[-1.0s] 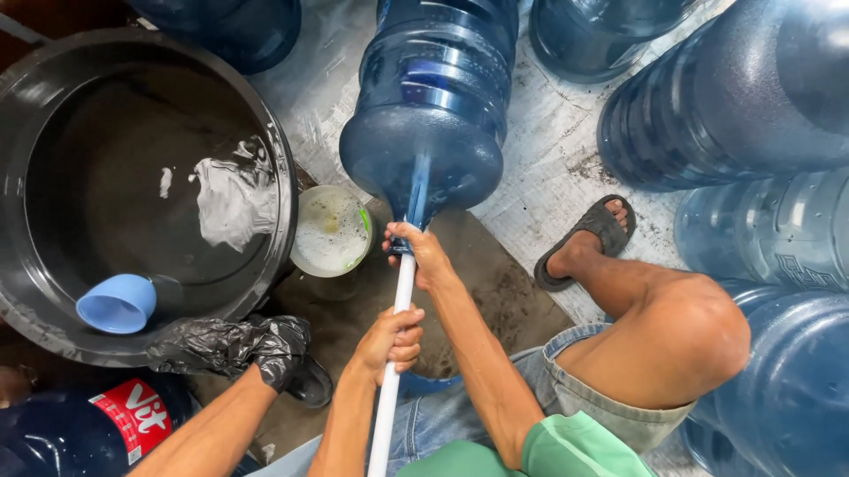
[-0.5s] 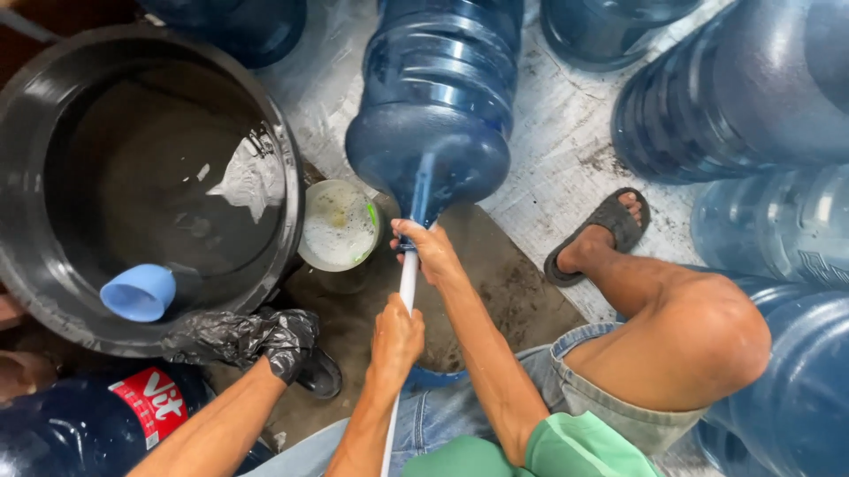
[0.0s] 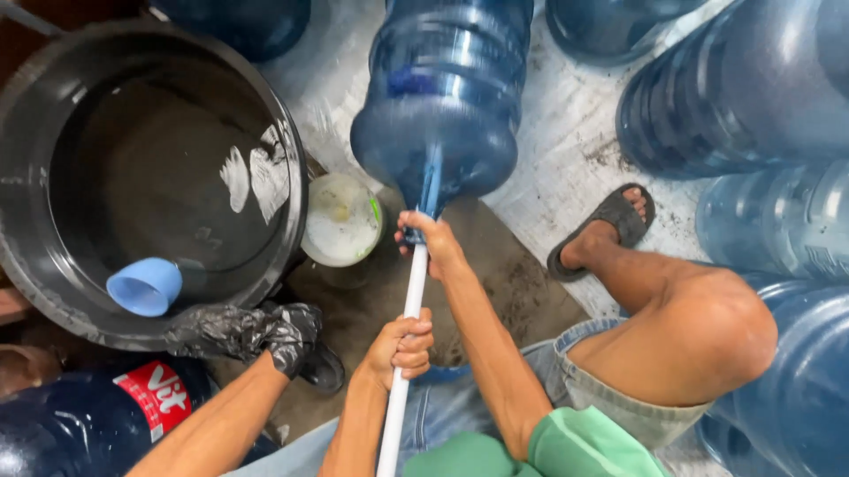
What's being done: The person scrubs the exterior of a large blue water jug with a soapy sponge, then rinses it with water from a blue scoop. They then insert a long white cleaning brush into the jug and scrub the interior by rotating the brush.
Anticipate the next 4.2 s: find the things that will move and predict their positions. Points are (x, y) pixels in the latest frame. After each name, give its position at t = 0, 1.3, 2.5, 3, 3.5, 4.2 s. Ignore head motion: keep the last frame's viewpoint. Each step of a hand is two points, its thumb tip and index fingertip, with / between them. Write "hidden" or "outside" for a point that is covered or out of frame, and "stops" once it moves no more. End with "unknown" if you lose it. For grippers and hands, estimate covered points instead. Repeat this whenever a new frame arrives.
large blue water jug: (440, 93) (454, 108) (452, 108) (450, 95) (455, 99) (432, 99)
left hand: (433, 330)/(424, 333) (429, 352)/(413, 356) (419, 351)/(407, 354) (432, 341)/(415, 341) (422, 314)/(416, 313) (420, 306)/(409, 303)
right hand: (402, 223)/(405, 226) (426, 201)/(421, 202) (415, 204)/(411, 201) (405, 212)/(412, 221) (410, 211)/(406, 207) (396, 227)/(401, 229)

